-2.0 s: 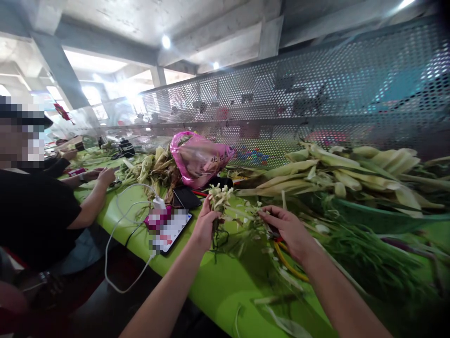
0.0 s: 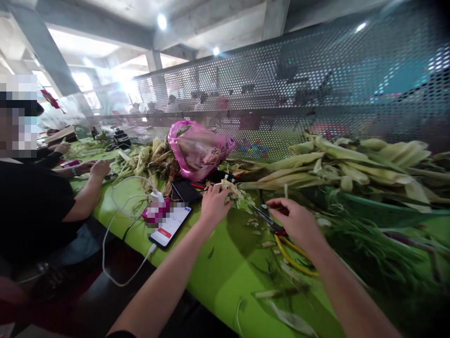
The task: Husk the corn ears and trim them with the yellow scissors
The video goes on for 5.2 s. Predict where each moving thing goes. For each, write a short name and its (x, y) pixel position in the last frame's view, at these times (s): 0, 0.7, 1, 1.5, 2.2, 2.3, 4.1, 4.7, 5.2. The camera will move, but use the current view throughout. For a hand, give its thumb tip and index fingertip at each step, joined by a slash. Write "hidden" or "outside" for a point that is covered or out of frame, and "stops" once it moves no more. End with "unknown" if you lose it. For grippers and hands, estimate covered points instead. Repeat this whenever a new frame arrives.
yellow and red scissors: (284, 242) (284, 242) (284, 242) (289, 246) (320, 243) stops
pale green corn ear with husk: hidden hidden hidden hidden (336, 166) (336, 166) hidden (360, 187) (322, 215)
left hand: (231, 202)/(232, 191) (224, 203)/(229, 197) (220, 203)/(227, 193) (225, 203)/(227, 190) (237, 207)/(242, 198) (238, 205)/(242, 199) (270, 186)/(271, 159) (325, 202)/(332, 179) (324, 220)/(324, 210)
right hand: (271, 209)/(268, 206) (277, 208)/(274, 205) (284, 207)/(281, 205) (274, 231)/(275, 223) (334, 180)/(332, 180) (345, 169)/(343, 168) unknown

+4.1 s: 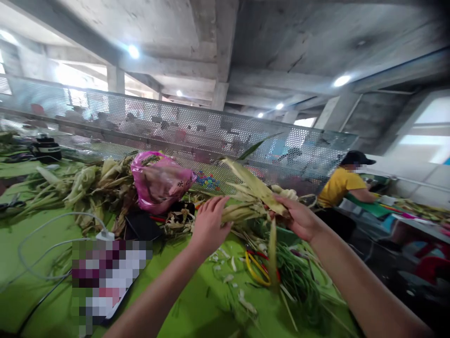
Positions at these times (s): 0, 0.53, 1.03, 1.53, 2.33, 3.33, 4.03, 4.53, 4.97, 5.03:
yellow and red scissors: (259, 267) (259, 267) (259, 267) (256, 264) (252, 259) (280, 276) (280, 279) (283, 285) (283, 288) (282, 289)
pale green corn ear with husk: hidden (280, 223) (263, 245) (233, 261) (213, 242) (234, 242) (237, 246) (243, 258) (245, 259) (245, 261)
left hand: (229, 221)/(230, 199) (264, 234)/(265, 216) (265, 249)/(263, 240) (243, 233)/(242, 232) (226, 236)/(225, 227) (232, 254)/(232, 233) (233, 260)/(235, 234) (240, 272)/(244, 249) stops

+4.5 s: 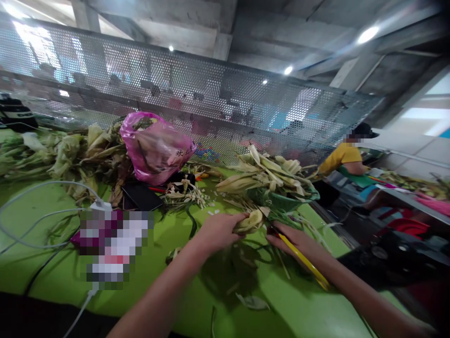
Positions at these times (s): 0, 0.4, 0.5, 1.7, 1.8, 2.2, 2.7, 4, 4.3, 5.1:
yellow and red scissors: (290, 247) (288, 249) (287, 249) (293, 226) stops
pale green corn ear with husk: (247, 223) (250, 225) (249, 226) (228, 214) (229, 214) (230, 215) (227, 229) (236, 216) (220, 215) (201, 212)
loose outer corn husk leaves: hidden hidden hidden hidden hidden hidden hidden (257, 201) (246, 201) (223, 203)
left hand: (244, 236)/(249, 216) (243, 237)/(249, 216) (242, 237)/(249, 215) (233, 205)/(233, 206) (233, 205)/(234, 210) (233, 208)/(230, 205) (233, 211)/(232, 214) (243, 230)/(243, 218) (232, 228)/(232, 214) (211, 189)/(211, 189)
right hand: (268, 237)/(272, 239) (269, 239)/(272, 244) (268, 238)/(271, 243) (241, 204)/(237, 199) (243, 205)/(236, 200) (241, 209)/(235, 201) (245, 213)/(242, 202) (260, 205)/(256, 203) unknown

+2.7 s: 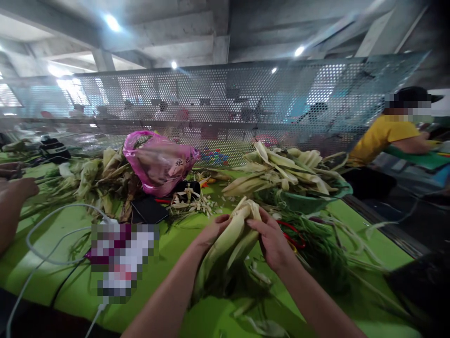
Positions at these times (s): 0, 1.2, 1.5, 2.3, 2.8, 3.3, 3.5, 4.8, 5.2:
yellow and red scissors: (290, 237) (290, 237) (290, 237) (290, 237) (290, 237) (290, 237) (290, 237) (270, 259) (252, 247)
pale green corn ear with husk: (232, 239) (239, 224) (219, 224) (198, 223) (229, 228) (243, 216) (238, 214) (228, 211) (237, 218)
loose outer corn husk leaves: hidden (261, 205) (250, 207) (227, 210) (204, 214) stops
left hand: (237, 219)/(238, 221) (246, 240)/(247, 226) (230, 239)/(234, 222) (204, 198)/(208, 198) (229, 210)/(231, 212) (248, 226)/(243, 208) (244, 228)/(237, 220) (236, 222)/(232, 220) (241, 233)/(236, 223)
right hand: (247, 221)/(245, 208) (267, 209)/(261, 208) unknown

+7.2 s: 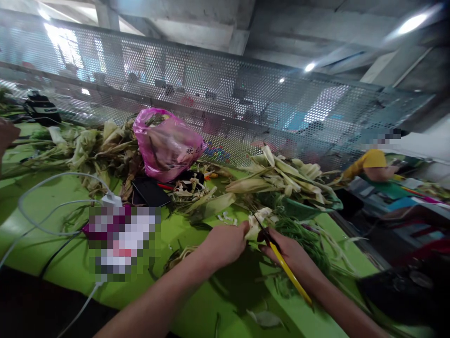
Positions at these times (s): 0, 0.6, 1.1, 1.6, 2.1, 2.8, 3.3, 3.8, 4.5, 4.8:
yellow and red scissors: (278, 256) (286, 262) (286, 260) (286, 259) (274, 250) (275, 252) (278, 253) (279, 245) (290, 227) (290, 227)
pale green corn ear with husk: (253, 228) (252, 229) (252, 222) (238, 211) (239, 215) (243, 221) (247, 227) (234, 223) (230, 226) (231, 231)
left hand: (244, 240)/(247, 229) (254, 246)/(257, 231) (256, 229)/(254, 218) (240, 216)/(236, 214) (241, 219)/(236, 219) (247, 222)/(244, 225) (253, 229)/(252, 230) (238, 218)/(240, 216) (236, 220)/(235, 216) (236, 218)/(236, 221)
right hand: (263, 246)/(260, 243) (269, 253)/(264, 252) unknown

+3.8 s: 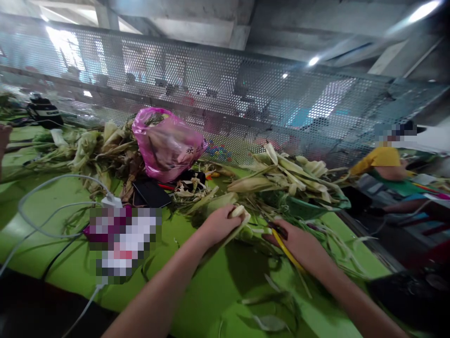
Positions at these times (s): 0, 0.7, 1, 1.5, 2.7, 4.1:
yellow and red scissors: (283, 246) (289, 230) stops
pale green corn ear with husk: (236, 223) (232, 227) (233, 231) (237, 238) (241, 233) (233, 202)
left hand: (240, 219)/(242, 216) (238, 220)/(237, 216) (238, 219)/(239, 221) (245, 226)/(244, 227) (246, 231)/(246, 215) (237, 214)/(239, 206)
right hand: (264, 232)/(269, 228) (239, 220)/(242, 216) (247, 221)/(247, 218) (254, 219)/(253, 226) (280, 219)/(272, 211) (244, 224)/(244, 217)

